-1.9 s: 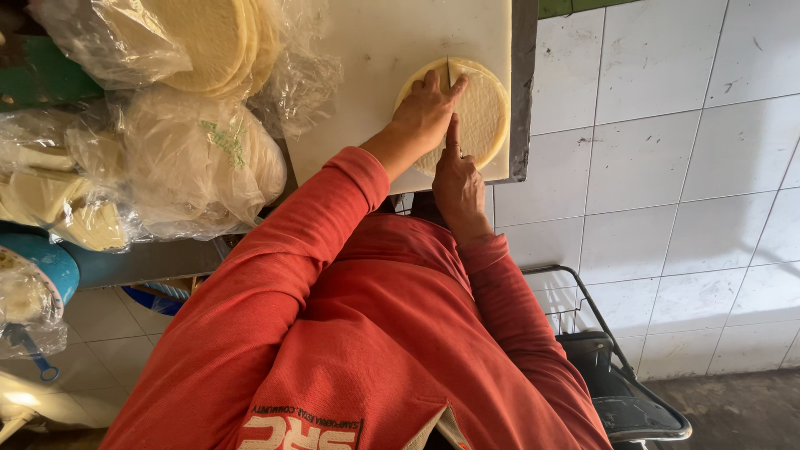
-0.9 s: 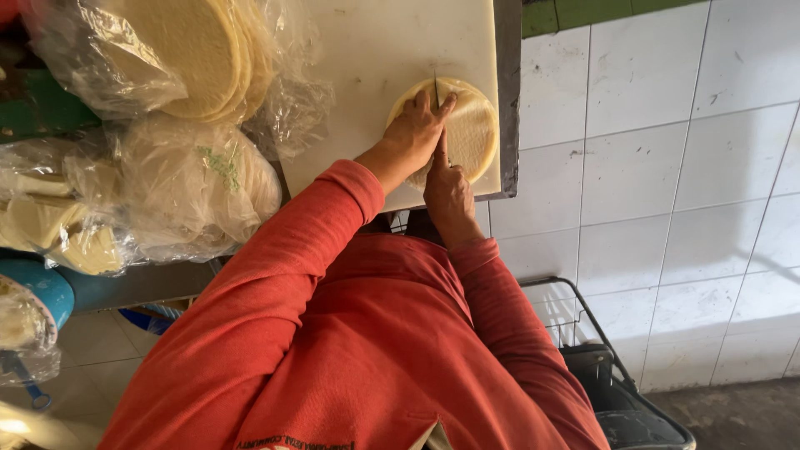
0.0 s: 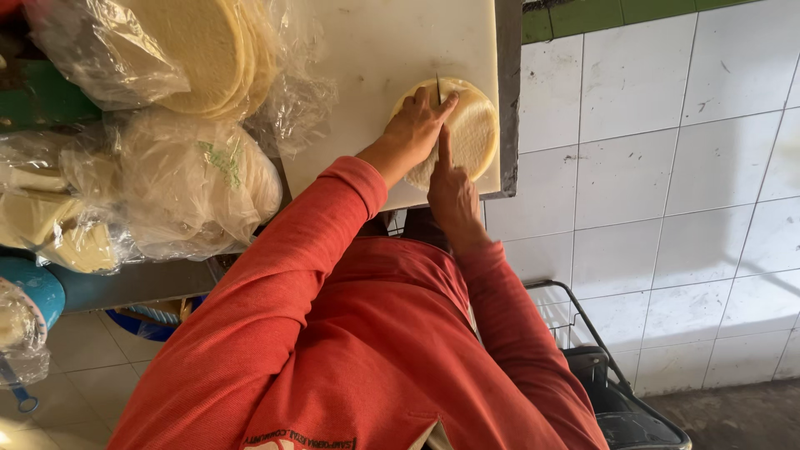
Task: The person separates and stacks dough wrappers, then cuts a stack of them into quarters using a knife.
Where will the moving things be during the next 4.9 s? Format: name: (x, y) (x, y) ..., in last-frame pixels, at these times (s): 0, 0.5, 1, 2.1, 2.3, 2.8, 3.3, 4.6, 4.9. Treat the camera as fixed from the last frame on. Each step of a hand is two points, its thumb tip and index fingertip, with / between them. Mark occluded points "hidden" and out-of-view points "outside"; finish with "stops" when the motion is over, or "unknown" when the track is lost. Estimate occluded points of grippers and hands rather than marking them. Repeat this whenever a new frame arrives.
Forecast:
kitchen knife with dark handle: (441, 117) (444, 137) (442, 140) (435, 153) (435, 151) (436, 152) (435, 160) (471, 187) (450, 178)
left hand: (424, 132)/(456, 91) (424, 126)/(453, 87) (426, 145)/(455, 106) (415, 145)/(446, 103) (418, 139)/(444, 101) (417, 136)/(444, 99) (416, 137)/(443, 97) (407, 145)/(398, 105) (419, 139)/(419, 100)
right hand: (440, 169)/(451, 126) (442, 191)/(452, 148) (442, 188)/(450, 145) (435, 200)/(442, 158) (438, 205)/(443, 162) (434, 205)/(444, 166) (434, 214)/(444, 175) (461, 229)/(487, 200) (443, 222)/(461, 186)

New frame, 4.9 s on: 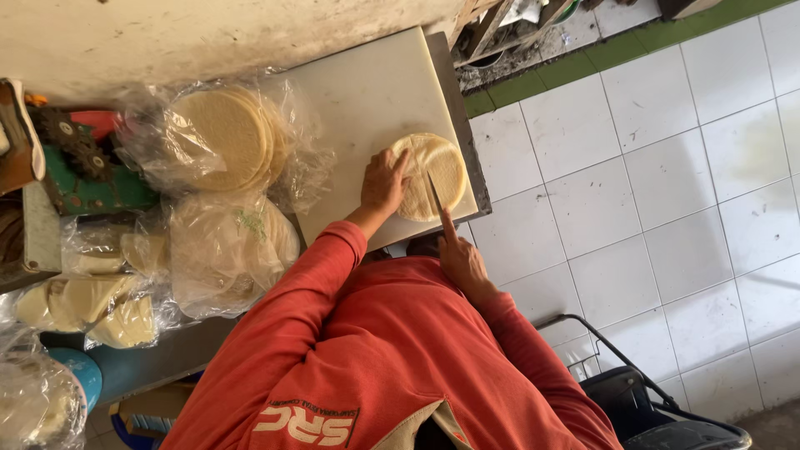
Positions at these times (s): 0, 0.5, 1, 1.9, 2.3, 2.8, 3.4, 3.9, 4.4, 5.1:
kitchen knife with dark handle: (440, 205) (428, 191) (418, 166) (438, 222) (469, 245) (421, 109) (440, 104) stops
stack of pale yellow dough wrappers: (425, 176) (425, 176) (425, 176) (425, 176) (425, 176) (425, 176) (425, 176) (426, 184) (424, 184) (405, 208)
left hand: (408, 179)/(403, 149) (416, 189)/(412, 158) (414, 192)/(409, 160) (416, 189)/(410, 154) (411, 178)/(399, 153) (408, 172)/(386, 168) (409, 169)/(388, 164) (416, 169)/(403, 158) (416, 166)/(405, 155) (408, 210)/(400, 200)
right hand: (441, 243)/(450, 209) (429, 225)/(434, 192) (418, 198)/(423, 164) (441, 256)/(445, 223) (473, 279)/(479, 250) (445, 126)/(439, 108) (447, 136)/(449, 115) (456, 226)/(460, 215) (444, 238)/(449, 226) (429, 225)/(430, 200)

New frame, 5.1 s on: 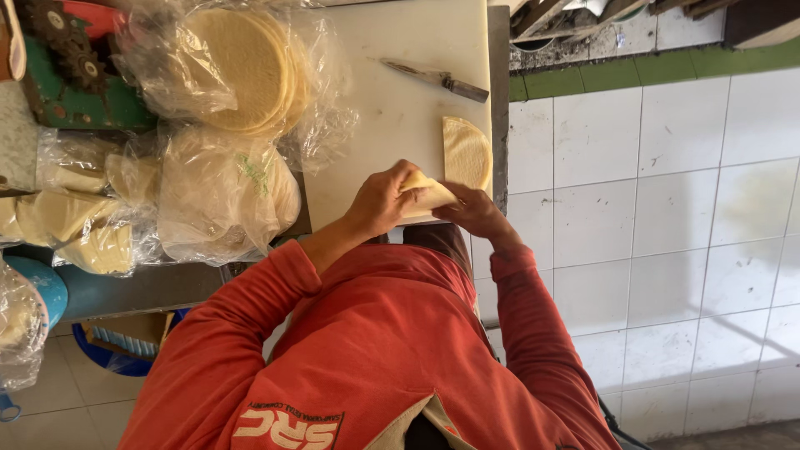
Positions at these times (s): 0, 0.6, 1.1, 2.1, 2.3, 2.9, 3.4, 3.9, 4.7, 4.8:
stack of pale yellow dough wrappers: (429, 193) (486, 172) (490, 173) (492, 172) (493, 172) (496, 176) (484, 192) (440, 168) stops
left hand: (423, 192)/(417, 180) (473, 207)/(474, 208) (482, 207)/(483, 211) (483, 208)/(463, 214) (484, 207)/(464, 213) (497, 193)/(455, 168) (471, 212)/(462, 199) (415, 167)/(404, 152) (417, 163)/(404, 144) (418, 163)/(403, 141)
right hand: (435, 212)/(441, 186) (493, 150)/(497, 141) (487, 146)/(490, 126) (490, 148)/(490, 122) (489, 150)/(489, 124) (492, 158)/(493, 138) (497, 170)/(498, 153) (474, 151)/(480, 133) (564, 152)/(592, 144) (514, 150)/(519, 129)

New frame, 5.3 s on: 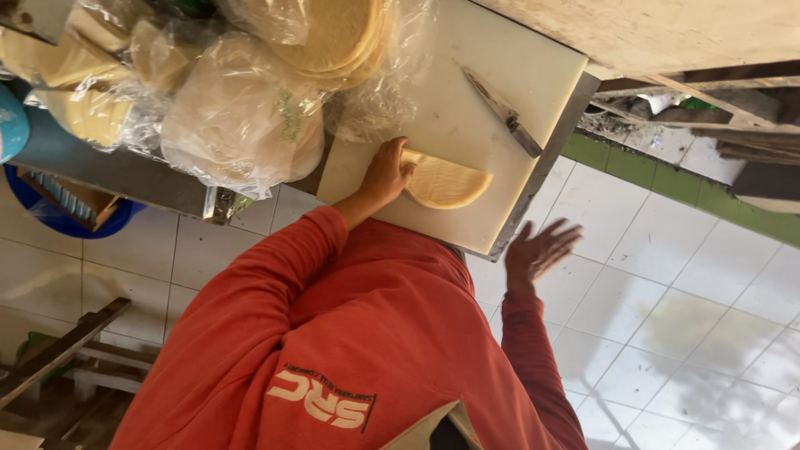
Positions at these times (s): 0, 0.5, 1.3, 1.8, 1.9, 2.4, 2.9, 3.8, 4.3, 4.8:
kitchen knife with dark handle: (504, 112) (504, 112) (504, 112) (504, 112) (504, 116) (536, 196) (467, 209) stops
left hand: (412, 166)/(405, 138) (406, 167)/(393, 136) (429, 219)/(435, 179) (393, 220)/(384, 182) (390, 216)/(387, 183) (456, 205)/(467, 182) (454, 205)/(460, 181) (454, 203)/(458, 175) (429, 167)/(433, 147) (444, 200)/(476, 176)
right hand: (529, 222)/(567, 218) (565, 262)/(601, 266) (443, 221)/(455, 184) (505, 148)/(517, 118) (515, 145)/(516, 117) (525, 208)/(525, 196) (465, 238)/(478, 211) (471, 228)/(479, 226) stops

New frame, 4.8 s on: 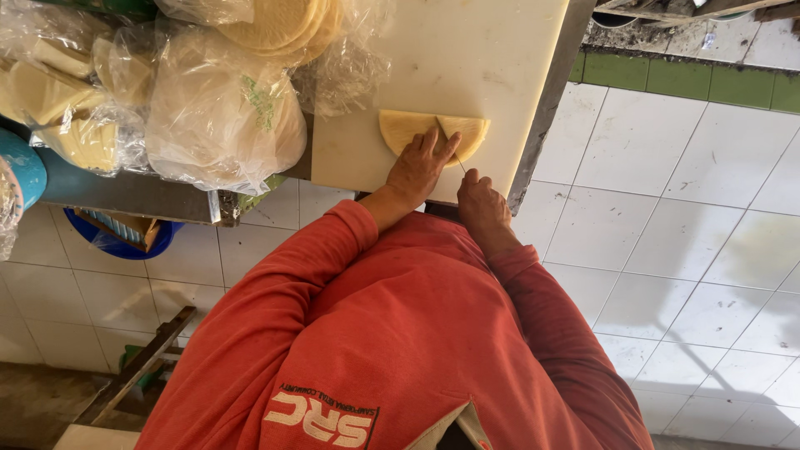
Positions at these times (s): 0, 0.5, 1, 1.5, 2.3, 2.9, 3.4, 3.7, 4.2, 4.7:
kitchen knife with dark handle: (461, 165) (459, 163) (454, 161) (454, 159) (457, 163) (460, 179) (456, 177) (444, 148) (462, 198) (513, 225)
left hand: (430, 164)/(457, 131) (431, 170)/(454, 132) (432, 172)/(455, 135) (434, 165)/(457, 134) (431, 162)/(456, 129) (430, 163)/(455, 133) (434, 164)/(453, 134) (425, 166)/(450, 131) (425, 165)/(450, 136) (448, 147)/(452, 119)
right hand: (463, 183)/(473, 184) (469, 189)/(475, 188) (466, 188)/(471, 186) (462, 180)/(466, 176) (463, 186)/(468, 183) (471, 208)/(476, 205) (467, 202)/(473, 200) (454, 176)/(458, 170) (468, 224)/(477, 225) (490, 237)/(501, 247)

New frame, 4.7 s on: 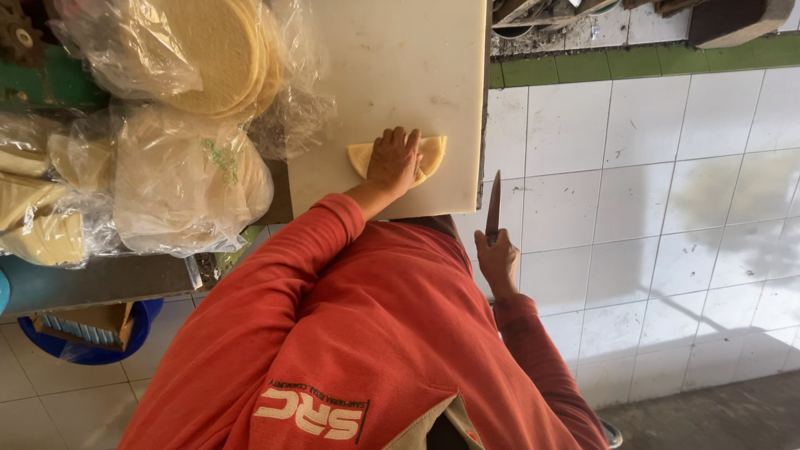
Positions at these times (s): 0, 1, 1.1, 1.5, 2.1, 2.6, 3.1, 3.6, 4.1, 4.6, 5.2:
kitchen knife with dark handle: (494, 215) (461, 179) (463, 176) (461, 174) (428, 170) (419, 160) (450, 209) (441, 168) (434, 168) (403, 171) (399, 169)
stack of pale yellow dough wrappers: (400, 161) (400, 161) (400, 161) (400, 161) (400, 161) (400, 161) (400, 161) (383, 156) (382, 158) (401, 158) (410, 158)
wedge of stacked dough wrappers: (431, 151) (431, 149) (431, 150) (430, 138) (431, 135) (432, 133) (433, 111) (443, 102) stops
left hand: (419, 161)/(416, 136) (418, 150)/(422, 135) (418, 154)/(423, 139) (429, 138)/(430, 121) (428, 137)/(429, 122) (431, 133)/(432, 120) (422, 100)/(425, 78) (363, 149)/(352, 134) (361, 149)/(360, 130) (383, 166)/(394, 139) (387, 162)/(401, 134)
right hand: (477, 233)/(489, 240) (452, 194)/(464, 193) (452, 193)/(463, 192) (451, 191)/(463, 193) (437, 189)/(436, 175) (423, 176)/(423, 158) (445, 223)/(450, 219) (423, 185)/(427, 193) (418, 189)/(427, 191) (387, 200)/(408, 175) (382, 196)/(397, 188)

